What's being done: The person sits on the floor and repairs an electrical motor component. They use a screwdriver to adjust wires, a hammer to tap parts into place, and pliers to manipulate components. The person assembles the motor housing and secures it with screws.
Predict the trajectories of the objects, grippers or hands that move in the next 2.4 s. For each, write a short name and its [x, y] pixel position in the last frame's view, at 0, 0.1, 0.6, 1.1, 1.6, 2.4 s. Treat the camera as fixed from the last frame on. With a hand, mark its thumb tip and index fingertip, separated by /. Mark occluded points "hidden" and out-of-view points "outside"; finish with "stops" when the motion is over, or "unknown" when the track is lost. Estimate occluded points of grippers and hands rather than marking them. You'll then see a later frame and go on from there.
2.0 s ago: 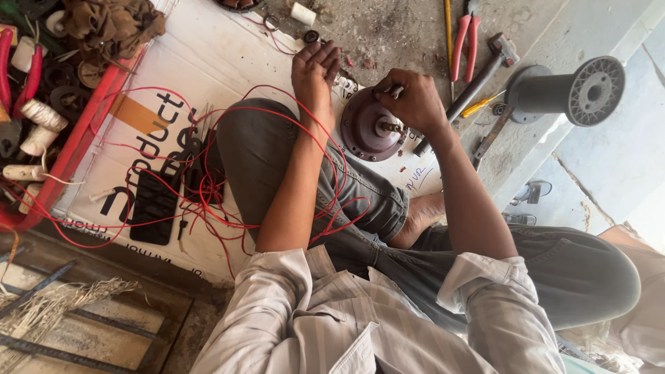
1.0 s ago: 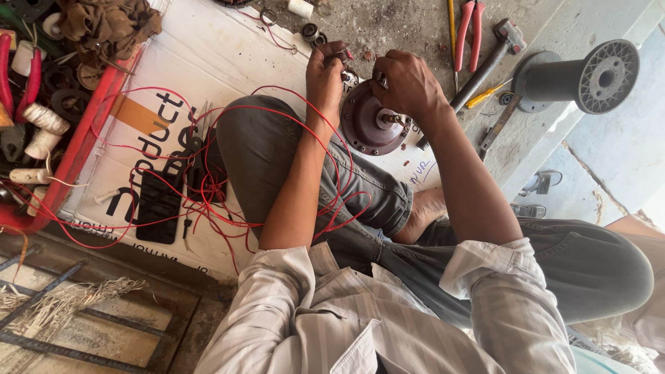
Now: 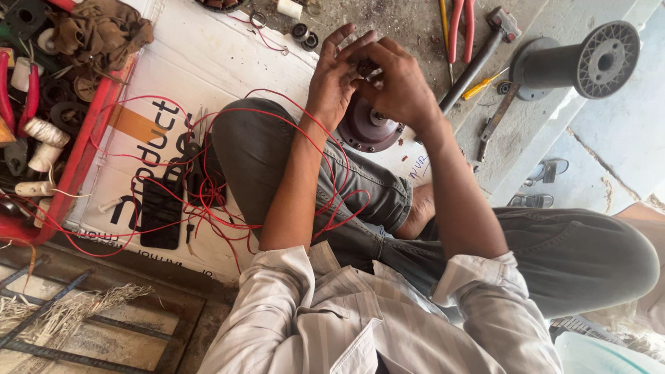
maroon round motor housing: [371, 121] [371, 121] [393, 120] [407, 126] [409, 132] [416, 129]
left hand: [353, 65]/[351, 29] [358, 70]/[358, 27] [376, 94]/[372, 81] [404, 128]/[415, 116] [410, 134]/[403, 120] [414, 134]/[411, 119]
right hand: [367, 81]/[360, 61] [369, 79]/[366, 59] [467, 130]/[472, 122] [419, 147]/[424, 140] stops

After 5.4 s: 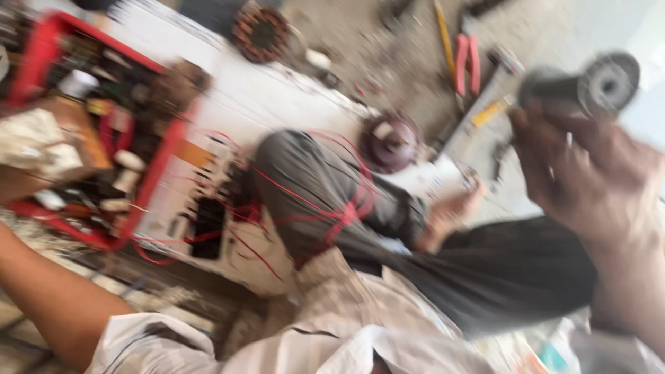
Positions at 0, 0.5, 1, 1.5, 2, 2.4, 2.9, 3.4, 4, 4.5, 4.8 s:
maroon round motor housing: [389, 142] [396, 139] [401, 137] stops
green-handled screwdriver: hidden [474, 168] [572, 142] [515, 158] [496, 154] [491, 153] [480, 157] [484, 146] [487, 154] [515, 147] [504, 142]
right hand: [525, 140]/[526, 125] [466, 201]/[516, 141] [573, 151]/[654, 146] [528, 158]/[590, 158] [517, 157]/[571, 155] [510, 160]/[560, 156] [493, 160]/[538, 158] [498, 139]/[547, 141] [494, 150]/[554, 153] [528, 144]/[603, 148] [515, 143]/[579, 147]

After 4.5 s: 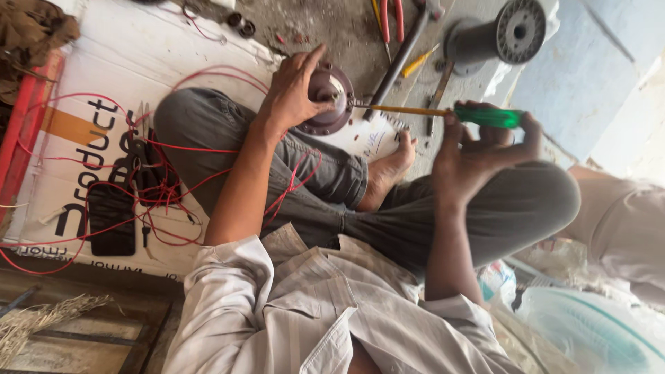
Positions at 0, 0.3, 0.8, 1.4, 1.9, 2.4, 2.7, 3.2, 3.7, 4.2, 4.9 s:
maroon round motor housing: [323, 100] [324, 99] [326, 98] [328, 100] [328, 95] [330, 95] [333, 97] [336, 103] [334, 99] stops
green-handled screwdriver: [445, 113] [433, 108] [433, 109] [428, 93] [431, 94] [430, 89] [434, 95] [475, 105] [453, 97] [454, 95] [445, 78]
left hand: [331, 110]/[321, 44] [335, 110]/[327, 51] [341, 107]/[337, 89] [347, 108]/[342, 90] [347, 106]/[342, 87] [349, 108]/[348, 90] [350, 106]/[317, 64] [340, 113]/[344, 57] [346, 107]/[350, 91] [346, 107]/[348, 90] [348, 106]/[355, 87]
right hand: [456, 110]/[523, 115] [442, 110]/[501, 113] [443, 111]/[503, 112] [440, 80]/[492, 61] [449, 79]/[497, 58] [453, 87]/[501, 56] [452, 86]/[490, 69] [494, 108]/[560, 99] [471, 99]/[526, 87] [469, 96]/[525, 85] [459, 67]/[519, 39]

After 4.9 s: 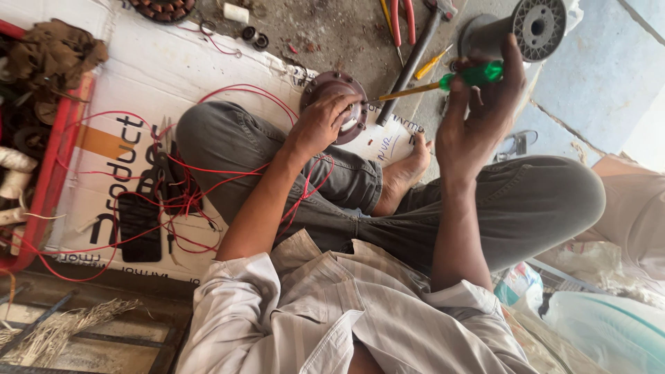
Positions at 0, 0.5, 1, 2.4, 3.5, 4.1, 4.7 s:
maroon round motor housing: [335, 107] [319, 114] [327, 120] [335, 107] [334, 109] [333, 101] [341, 92]
green-handled screwdriver: [439, 85] [418, 76] [418, 90] [436, 97] [436, 93] [413, 130] [427, 115]
left hand: [350, 115]/[356, 96] [342, 116]/[343, 101] [345, 120]/[341, 103] [348, 112]/[350, 97] [356, 111]/[343, 96] [349, 112]/[342, 73] [363, 112]/[364, 97]
right hand: [453, 74]/[509, 45] [426, 66]/[481, 26] [424, 77]/[478, 40] [445, 87]/[504, 91] [445, 83]/[505, 84] [440, 150]/[432, 132] [475, 127]/[449, 117]

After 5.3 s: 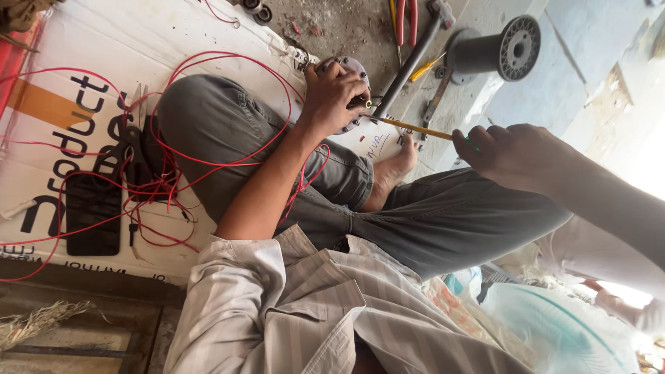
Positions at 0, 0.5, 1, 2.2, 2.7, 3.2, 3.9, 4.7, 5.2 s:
green-handled screwdriver: [436, 134] [441, 132] [443, 146] [443, 129] [453, 118] [459, 113] [455, 115] [458, 109] [460, 123]
left hand: [367, 113]/[367, 95] [363, 100]/[373, 92] [362, 107]/[330, 59] [352, 107]/[351, 45] [354, 110]/[353, 51] [372, 90]/[360, 44] [377, 91]/[362, 53] unknown
right hand: [483, 151]/[465, 133] [470, 152]/[473, 134] [470, 162]/[474, 163] [478, 148]/[466, 137] [487, 132]/[475, 123] [490, 124]/[491, 110] [485, 119]/[500, 114] [480, 117]/[490, 119] [497, 141]/[492, 133]

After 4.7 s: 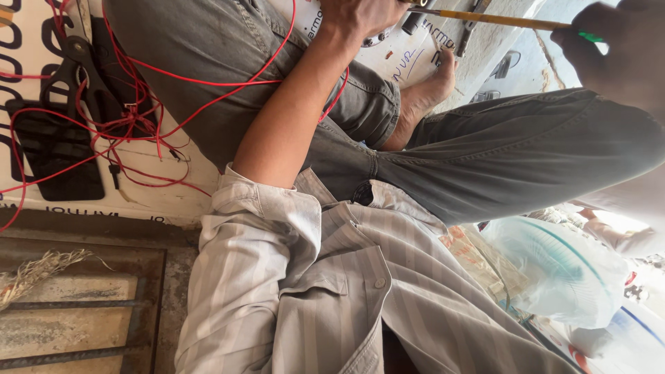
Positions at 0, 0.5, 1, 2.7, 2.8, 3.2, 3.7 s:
maroon round motor housing: outside outside outside hidden hidden [367, 10] outside
green-handled screwdriver: [530, 24] [529, 46] [545, 41] outside outside [505, 28] outside
right hand: [560, 38]/[572, 41] [578, 74]/[571, 62] [575, 72]/[574, 50] [571, 18]/outside [571, 15]/[581, 2] [570, 36]/[563, 14] [554, 15]/[570, 19]

